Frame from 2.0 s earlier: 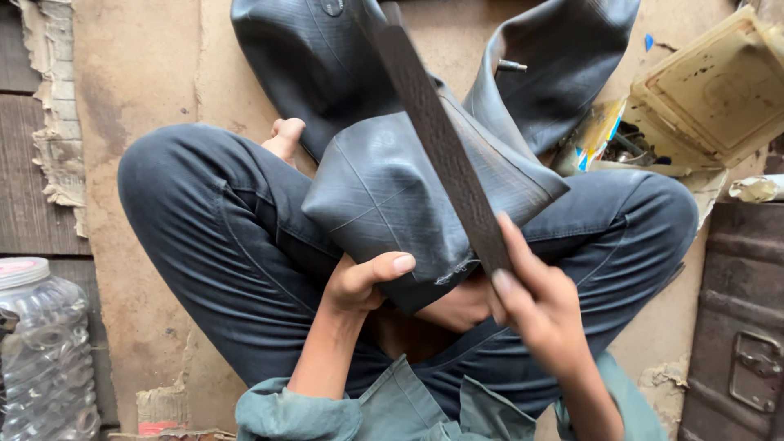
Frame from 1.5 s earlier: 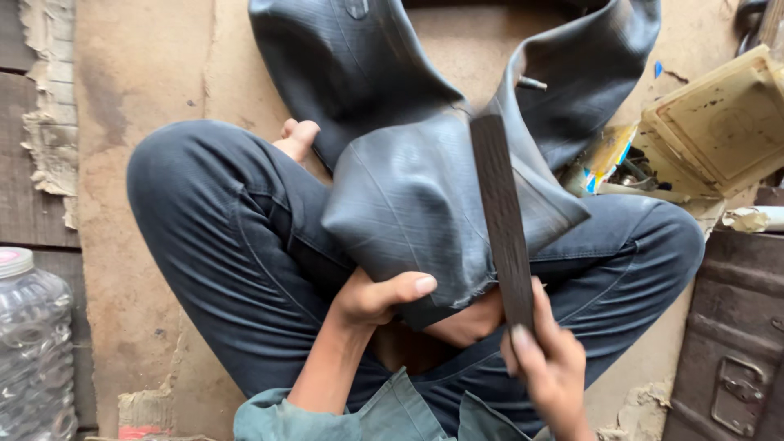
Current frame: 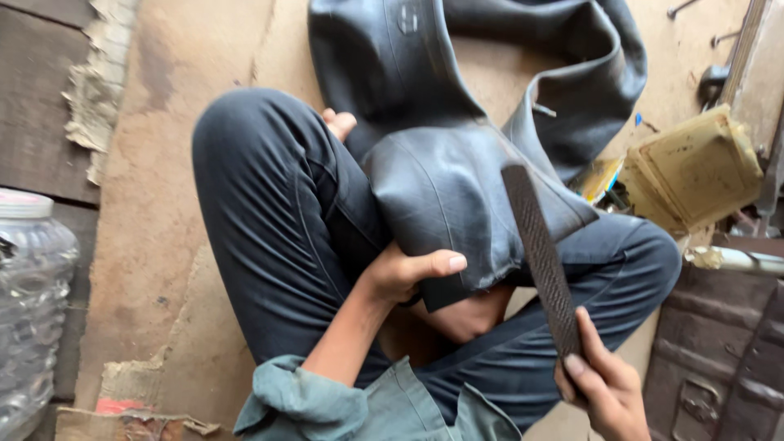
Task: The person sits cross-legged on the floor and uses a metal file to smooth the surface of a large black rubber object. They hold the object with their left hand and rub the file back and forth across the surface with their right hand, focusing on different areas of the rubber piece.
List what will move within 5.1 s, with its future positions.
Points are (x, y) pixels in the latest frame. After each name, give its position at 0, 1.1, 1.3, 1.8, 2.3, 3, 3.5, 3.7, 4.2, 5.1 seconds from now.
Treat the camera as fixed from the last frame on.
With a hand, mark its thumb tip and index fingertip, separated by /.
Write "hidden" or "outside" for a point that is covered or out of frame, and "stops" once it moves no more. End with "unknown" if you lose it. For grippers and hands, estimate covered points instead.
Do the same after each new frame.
metal rasp file: (544, 263) (560, 274) (588, 312) (535, 277) (491, 279) (528, 277) (621, 236) (570, 270) (600, 246) (601, 257)
black rubber inner tube: (459, 141) (487, 159) (505, 166) (525, 174) (492, 149) (474, 135) (494, 134) (485, 130) (479, 131) (478, 127)
left hand: (455, 263)/(474, 223) (478, 271)/(479, 225) (495, 261)/(487, 222) (528, 304)/(523, 266) (477, 237)/(481, 219) (510, 209)/(523, 210) (527, 240)/(552, 242) (527, 239)/(551, 241) (525, 253)/(543, 246) (541, 258)/(555, 237)
right hand: (570, 359)/(575, 302) (581, 377)/(587, 321) (581, 419)/(602, 369) (522, 380)/(542, 334) (494, 371)/(515, 325) (491, 371)/(523, 333) (570, 296)/(604, 267) (520, 345)/(552, 309) (557, 299)/(583, 268) (577, 299)/(592, 263)

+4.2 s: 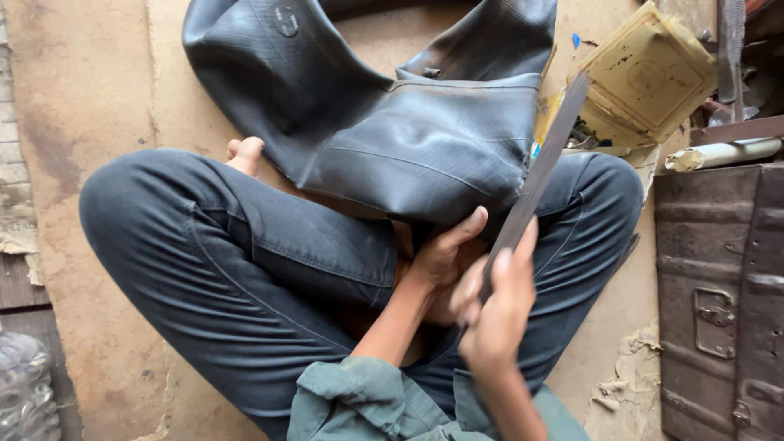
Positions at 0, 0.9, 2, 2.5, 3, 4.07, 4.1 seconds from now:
metal rasp file: (537, 184) (542, 194) (541, 180) (536, 192) (526, 212) (506, 259) (517, 237)
left hand: (473, 213)/(491, 199) (486, 215)/(497, 186) (499, 220)/(504, 196) stops
right hand: (510, 252)/(530, 210) (530, 245)/(537, 202) (530, 231)/(534, 190) (516, 243)/(537, 203) (497, 256)/(529, 213) (482, 310)/(516, 258) (487, 290)/(522, 241)

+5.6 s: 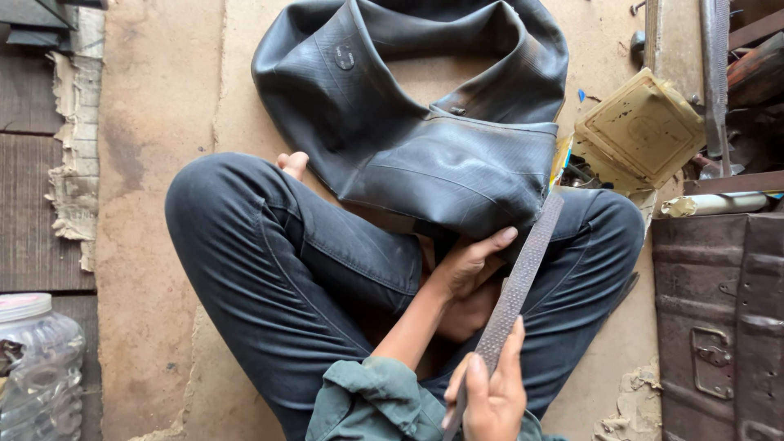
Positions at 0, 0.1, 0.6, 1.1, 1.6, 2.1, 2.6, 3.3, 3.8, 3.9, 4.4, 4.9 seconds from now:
metal rasp file: (512, 296) (531, 260) (524, 285) (519, 291) (524, 291) (534, 272) (542, 251) (523, 291) (532, 265) (526, 285) (514, 286) (522, 273)
black rubber inner tube: (416, 125) (414, 124) (418, 126) (421, 122) (428, 116) (429, 115) (431, 121) (420, 116) (419, 113) (423, 117) (412, 122) (415, 123)
left hand: (508, 235)/(515, 214) (511, 236)/(520, 220) (515, 240)/(524, 219) (513, 235)/(525, 221) (517, 233)/(531, 222) (512, 233)/(522, 218) (515, 234)/(525, 220) (515, 234)/(524, 214) (518, 235)/(529, 219) (515, 231)/(524, 215) stops
right hand: (476, 350)/(523, 297) (499, 303)/(537, 258) (496, 330)/(534, 288) (466, 339)/(520, 290) (471, 349)/(532, 304) (485, 327)/(541, 282) (504, 299)/(551, 259) (474, 348)/(532, 300) (487, 321)/(538, 278) (478, 336)/(531, 292) (469, 339)/(520, 297) (484, 330)/(525, 285)

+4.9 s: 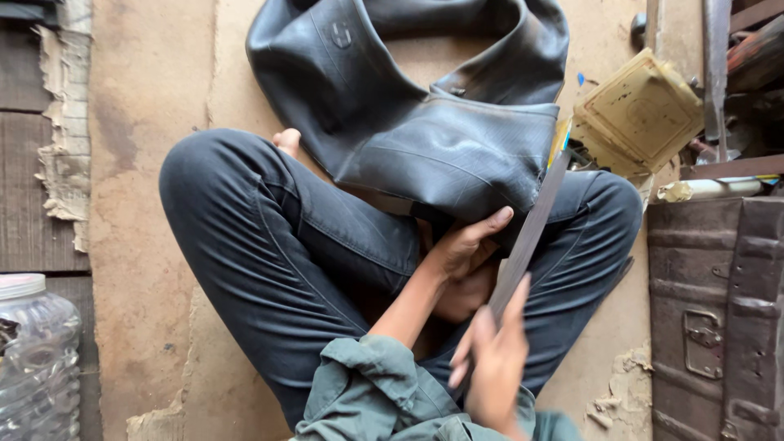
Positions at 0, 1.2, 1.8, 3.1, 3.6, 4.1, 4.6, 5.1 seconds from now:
metal rasp file: (519, 257) (527, 275) (529, 234) (526, 231) (553, 248) (575, 198) (536, 250) (541, 276)
left hand: (505, 214)/(517, 203) (513, 217)/(520, 201) (507, 209)/(519, 198) (497, 207)/(496, 187) (503, 208)/(507, 196) (508, 207)/(506, 193) (504, 213)/(508, 196) (502, 214)/(509, 200)
right hand: (481, 314)/(522, 269) (491, 308)/(538, 269) (494, 294)/(531, 252) (502, 295)/(537, 257) (522, 325)/(561, 290) (545, 258)/(580, 218) (518, 322)/(546, 281) (528, 349)/(556, 307)

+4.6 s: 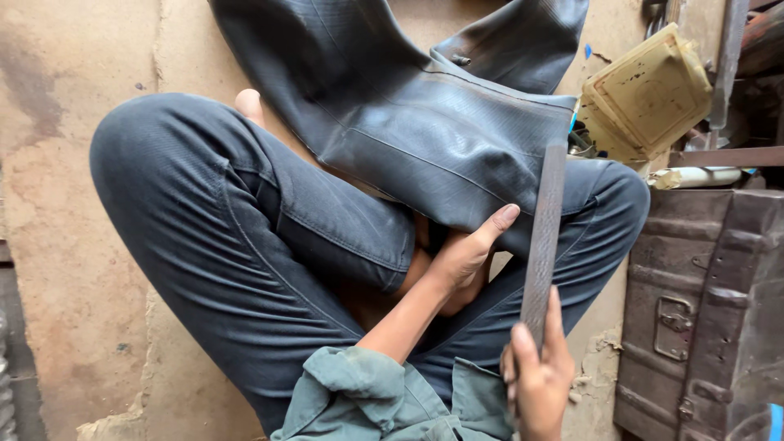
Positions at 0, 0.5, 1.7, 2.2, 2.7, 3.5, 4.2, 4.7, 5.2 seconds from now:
metal rasp file: (541, 251) (544, 278) (561, 248) (594, 167) (557, 203) (549, 230) (531, 226) (540, 264) (536, 226)
black rubber inner tube: (410, 92) (412, 92) (412, 95) (422, 94) (424, 81) (425, 86) (494, 108) (656, 105) (409, 80)
left hand: (512, 210)/(513, 189) (508, 211)/(514, 192) (508, 211)/(513, 192) (511, 214)/(512, 198) (515, 223)/(514, 198) (521, 232)/(525, 214) (485, 258)/(474, 174) (597, 275)/(589, 254) (326, 94)/(310, 66)
right hand: (517, 328)/(549, 285) (526, 356)/(556, 312) (530, 332)/(565, 296) (553, 250)/(592, 208) (535, 271)/(566, 236) (530, 304)/(555, 266) (504, 292)/(532, 262) (519, 335)/(544, 297) (522, 313)/(550, 262)

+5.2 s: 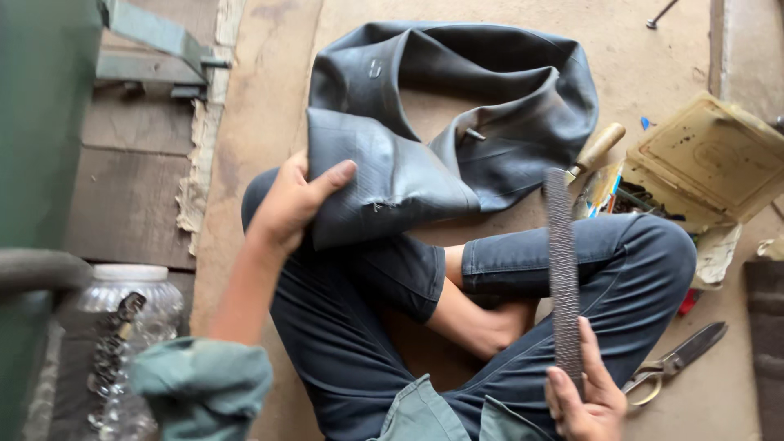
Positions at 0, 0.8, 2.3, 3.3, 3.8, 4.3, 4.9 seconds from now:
metal rasp file: (564, 282) (443, 119) (379, 284) (410, 268) (467, 240) (405, 247) (388, 255)
black rubber inner tube: (416, 157) (409, 135) (268, 235) (335, 189) (340, 194) (358, 194) (346, 204)
left hand: (350, 167)/(351, 153) (396, 170)/(390, 154) (278, 318)/(138, 360) (320, 256)/(324, 241) (340, 254)/(317, 238) (352, 243)/(303, 206) (338, 261)/(322, 248)
right hand: (551, 371)/(582, 320) (452, 186)/(443, 177) (455, 331)/(457, 344) (453, 343)/(449, 296) (490, 335)/(495, 285) (453, 330)/(452, 285) (447, 335)/(441, 290)

